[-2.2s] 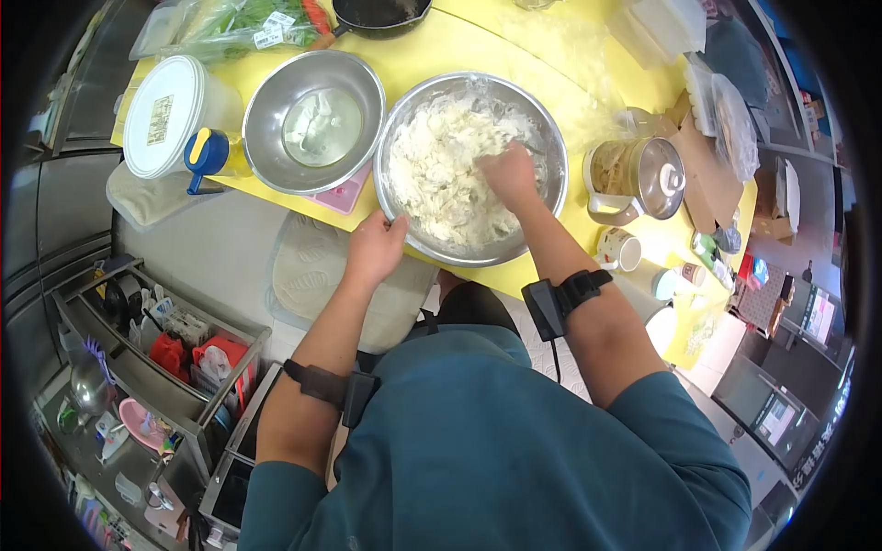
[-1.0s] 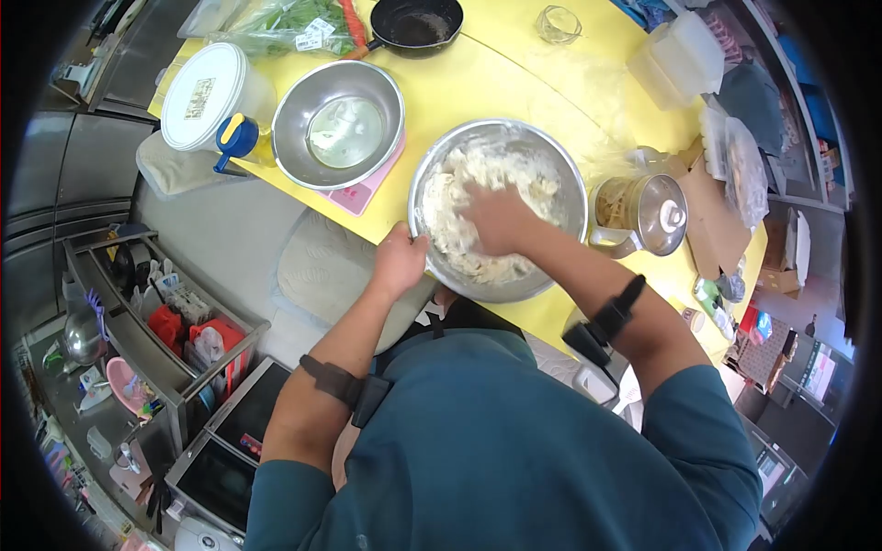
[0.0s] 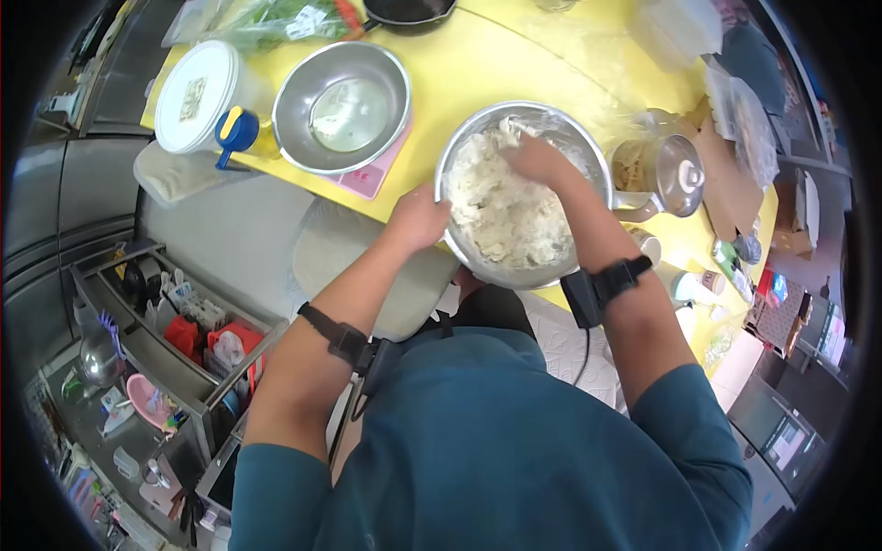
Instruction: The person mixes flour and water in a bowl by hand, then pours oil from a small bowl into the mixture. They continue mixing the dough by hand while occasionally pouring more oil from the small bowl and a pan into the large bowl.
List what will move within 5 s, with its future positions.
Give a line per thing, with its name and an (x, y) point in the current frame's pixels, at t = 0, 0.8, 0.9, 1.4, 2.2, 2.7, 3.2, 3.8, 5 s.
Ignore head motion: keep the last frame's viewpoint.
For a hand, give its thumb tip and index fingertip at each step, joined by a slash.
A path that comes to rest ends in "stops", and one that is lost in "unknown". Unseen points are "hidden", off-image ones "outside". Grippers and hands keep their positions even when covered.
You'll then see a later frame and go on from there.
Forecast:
right hand: (494, 154)/(517, 139) (520, 252)/(498, 223) (507, 234)/(486, 209) (520, 195)/(503, 169) (516, 143)/(532, 140) (472, 190)/(466, 156) (507, 242)/(493, 207) (527, 207)/(512, 173) (533, 246)/(510, 241)

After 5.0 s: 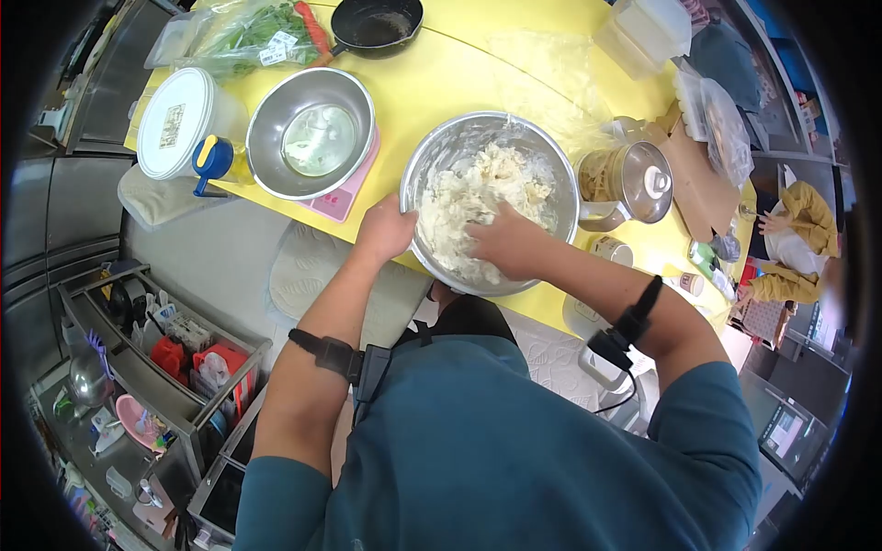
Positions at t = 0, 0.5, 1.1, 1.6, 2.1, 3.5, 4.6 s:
shaggy white dough: (482, 207) (482, 201) (479, 209) (479, 209) (478, 210) (472, 216) (475, 228)
right hand: (498, 261)/(476, 258) (467, 241)/(441, 237) (498, 228)/(476, 212) (497, 222)/(509, 165) (492, 187)/(507, 158) (496, 248)/(474, 231) (421, 210)/(436, 184)

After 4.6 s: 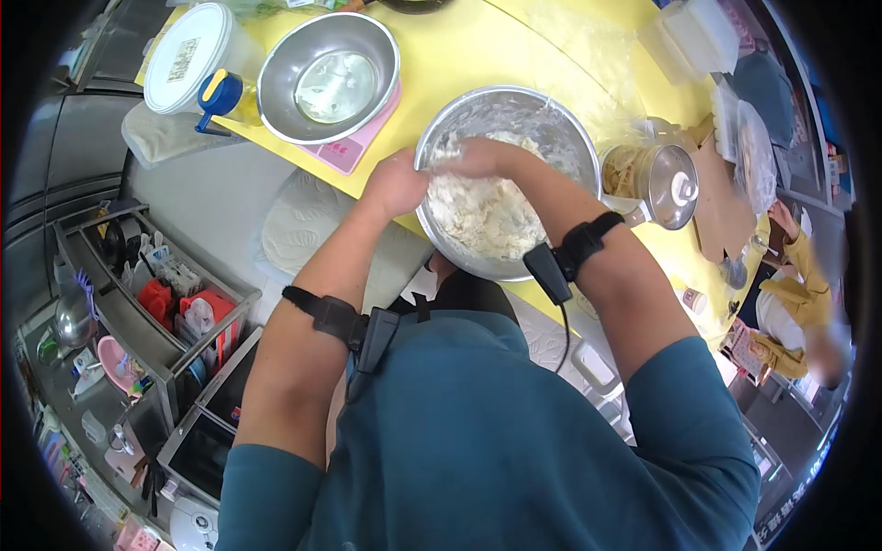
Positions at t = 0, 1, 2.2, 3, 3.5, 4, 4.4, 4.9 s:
shaggy white dough: (488, 201) (497, 196) (492, 187) (489, 192) (486, 185) (491, 183) (494, 190) (487, 195)
right hand: (434, 173)/(453, 149) (509, 160)/(518, 142) (485, 199)/(483, 180) (492, 186)/(512, 171) (484, 234)/(476, 219) (487, 221)/(476, 205) (495, 150)/(515, 133) (481, 214)/(465, 179)

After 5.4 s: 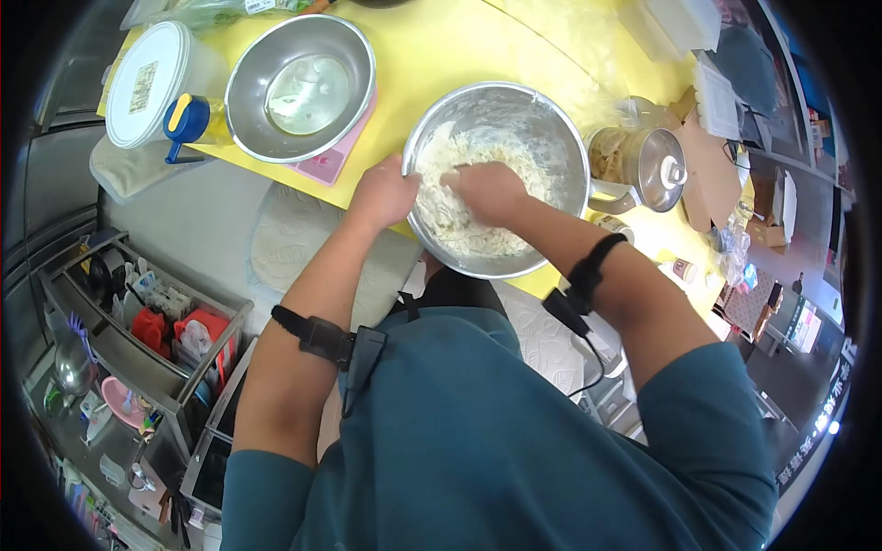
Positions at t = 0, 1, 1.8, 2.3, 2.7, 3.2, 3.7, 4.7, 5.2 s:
right hand: (470, 201)/(458, 190) (455, 215)/(436, 181) (465, 189)/(446, 174) (500, 172)/(521, 162) (487, 156)/(513, 146) (500, 227)/(488, 187) (470, 206)/(453, 175) (468, 206)/(471, 153) (457, 169)/(448, 144)

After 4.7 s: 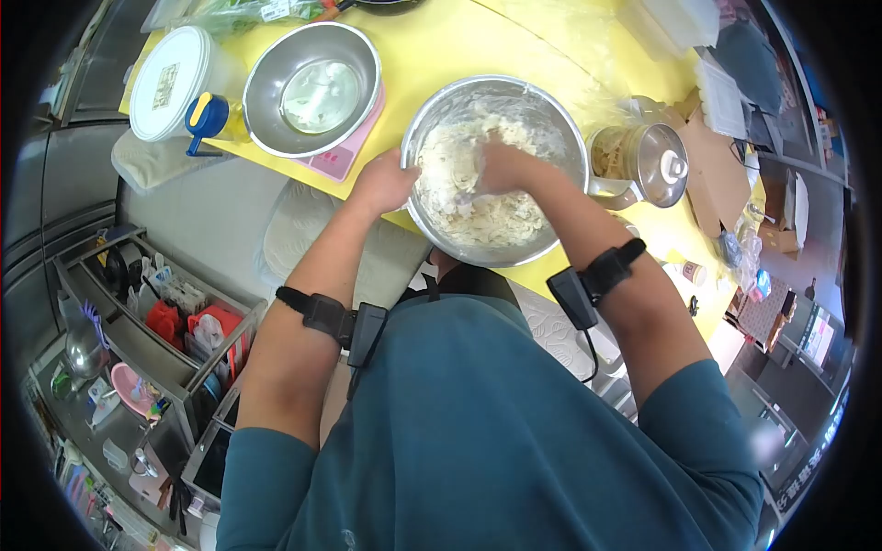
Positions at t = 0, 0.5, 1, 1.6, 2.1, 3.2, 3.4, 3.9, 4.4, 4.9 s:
shaggy white dough: (480, 183) (475, 184) (478, 175) (477, 185) (481, 171) (483, 174) (479, 171) (485, 169) (479, 165) (475, 174)
right hand: (470, 201)/(474, 151) (461, 166)/(452, 143) (520, 205)/(493, 175) (466, 181)/(442, 173) (505, 184)/(507, 162) (509, 178)/(521, 173) (513, 179)/(529, 165) (497, 225)/(493, 216) (496, 218)/(478, 203) (510, 169)/(496, 128)

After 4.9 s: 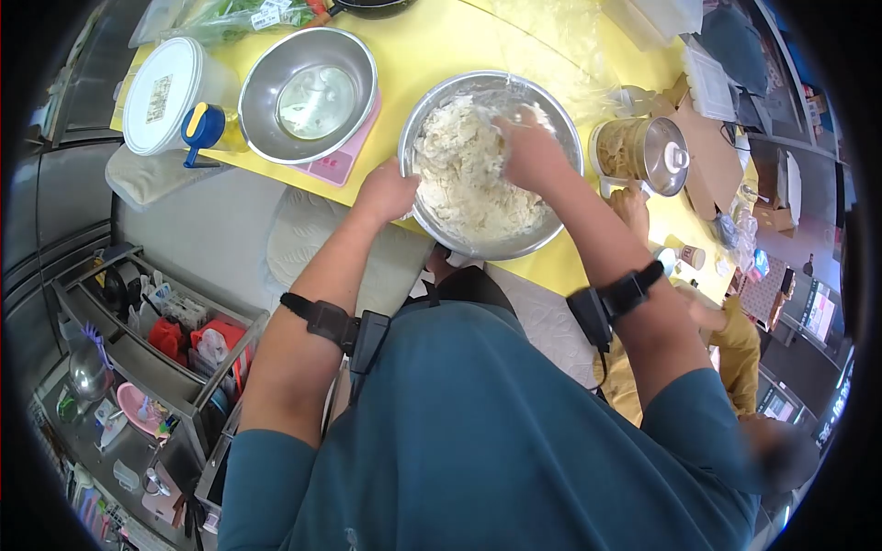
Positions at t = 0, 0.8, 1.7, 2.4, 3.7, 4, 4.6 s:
right hand: (510, 164)/(494, 124) (506, 207)/(483, 197) (480, 148)/(484, 120) (505, 225)/(480, 204) (472, 161)/(457, 128) (489, 208)/(472, 173) (468, 195)/(463, 187)

